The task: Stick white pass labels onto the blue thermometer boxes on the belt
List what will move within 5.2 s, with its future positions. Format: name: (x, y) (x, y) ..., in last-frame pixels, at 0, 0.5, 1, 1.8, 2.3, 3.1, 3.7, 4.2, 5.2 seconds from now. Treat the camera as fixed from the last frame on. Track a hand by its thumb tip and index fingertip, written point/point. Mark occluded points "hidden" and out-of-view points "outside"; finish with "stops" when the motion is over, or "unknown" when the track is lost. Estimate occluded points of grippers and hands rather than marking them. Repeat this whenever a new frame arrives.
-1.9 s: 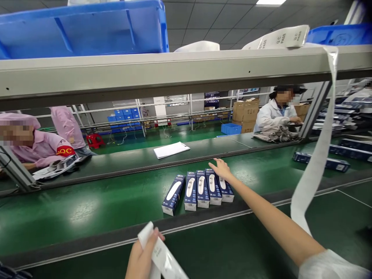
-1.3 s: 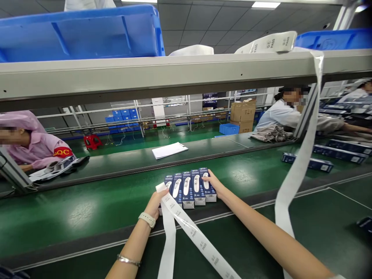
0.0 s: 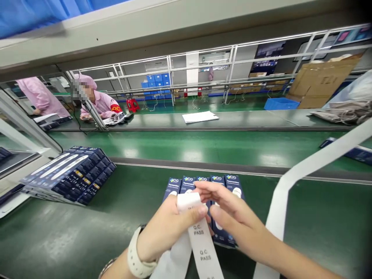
white QC pass label strip: (201, 240) (181, 235) (191, 233) (171, 213) (169, 212) (181, 215) (187, 210) (187, 205) (192, 211)
left hand: (205, 211)/(208, 221) (186, 201)/(186, 198) (183, 198)/(184, 213) (177, 180)/(174, 184) (173, 180)/(170, 193) (179, 183)/(179, 178) (188, 179)/(188, 191) (192, 176)/(187, 184) (191, 182)/(190, 195)
right hand: (211, 207)/(197, 188) (193, 196)/(188, 198) (190, 197)/(197, 212) (186, 184)/(176, 173) (183, 186)/(174, 181) (185, 186)/(181, 183) (189, 181)/(195, 191) (202, 183)/(192, 171) (199, 186)/(194, 180)

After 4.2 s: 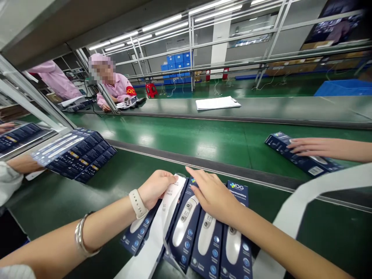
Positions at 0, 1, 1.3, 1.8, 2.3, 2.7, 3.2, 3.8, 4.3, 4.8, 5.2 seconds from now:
white QC pass label strip: (169, 209) (163, 225) (173, 246) (187, 240) (191, 214) (188, 218) (181, 232) (190, 251) (207, 234) (213, 215) (216, 229)
left hand: (183, 176)/(174, 184) (171, 187)/(168, 202) (179, 203)/(183, 192) (189, 194)/(183, 213) (202, 180)/(195, 192) (197, 181)/(188, 196) (184, 187)/(180, 205) (199, 208)/(201, 212) (213, 191)/(207, 206) (226, 184)/(216, 193) (226, 187)/(219, 200)
right hand: (195, 185)/(186, 169) (179, 194)/(178, 183) (187, 205)/(185, 196) (196, 200)/(204, 220) (211, 189)/(205, 173) (206, 195)/(198, 182) (202, 184)/(197, 175) (206, 216)/(202, 204) (217, 192)/(221, 205) (236, 185)/(220, 177) (229, 191)/(215, 185)

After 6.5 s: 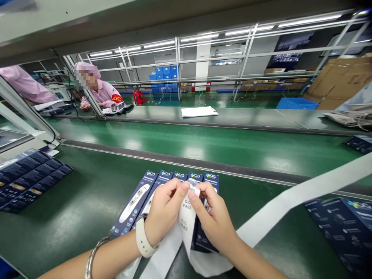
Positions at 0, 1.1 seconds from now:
white QC pass label strip: (187, 221) (213, 212)
left hand: (187, 183)/(179, 200) (220, 176)/(214, 182)
right hand: (192, 194)/(193, 199) (226, 172)/(216, 169)

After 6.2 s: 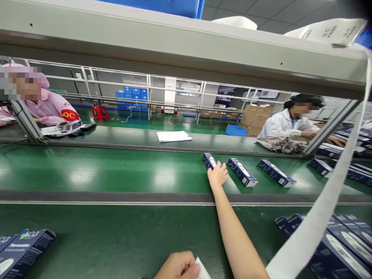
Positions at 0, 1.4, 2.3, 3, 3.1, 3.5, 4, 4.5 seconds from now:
white QC pass label strip: (311, 229) (283, 214) (286, 216) (286, 218) (286, 218) (285, 218) (284, 218) (283, 216)
row of five blue thermometer boxes: (214, 164) (240, 171) (240, 170) (243, 172) (243, 172) (243, 172) (244, 173) (239, 172)
left hand: (205, 262)/(190, 276) (203, 266)/outside (204, 268)/outside (203, 268)/outside (203, 269)/outside (204, 269)/outside stops
right hand: (210, 167)/(216, 161) (230, 173)/(236, 171) (230, 174)/(236, 172) (232, 175)/(240, 171) (231, 175)/(240, 170) (231, 174)/(239, 171) (232, 174)/(240, 172) (228, 172)/(238, 172)

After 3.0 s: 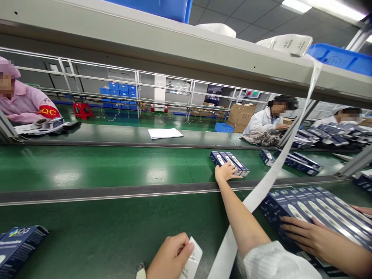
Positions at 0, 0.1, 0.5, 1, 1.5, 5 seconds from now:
row of five blue thermometer boxes: (230, 164) (230, 164) (229, 163) (230, 164) (226, 163) (217, 164)
right hand: (220, 167)/(227, 163) (219, 167)/(227, 162) (219, 166)/(226, 163) (220, 166)/(227, 164) (216, 164)/(225, 164) (199, 161)/(203, 153)

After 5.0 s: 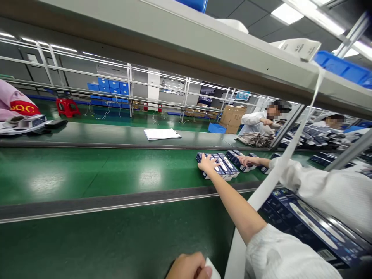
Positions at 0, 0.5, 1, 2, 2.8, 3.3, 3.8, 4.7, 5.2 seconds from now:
white QC pass label strip: hidden (263, 196) (262, 195) (203, 206) (200, 213) (195, 256) hidden outside outside
row of five blue thermometer boxes: (218, 166) (216, 165) (209, 167) (196, 172) (190, 172) (190, 198) outside (134, 258) (143, 263)
right hand: (199, 163)/(204, 154) (192, 163)/(198, 154) (196, 157)/(202, 154) (189, 156)/(191, 154) (201, 164)/(198, 160) (208, 186)/(203, 182) (224, 275)/(212, 232) (201, 246)/(202, 251) (188, 266)/(182, 261)

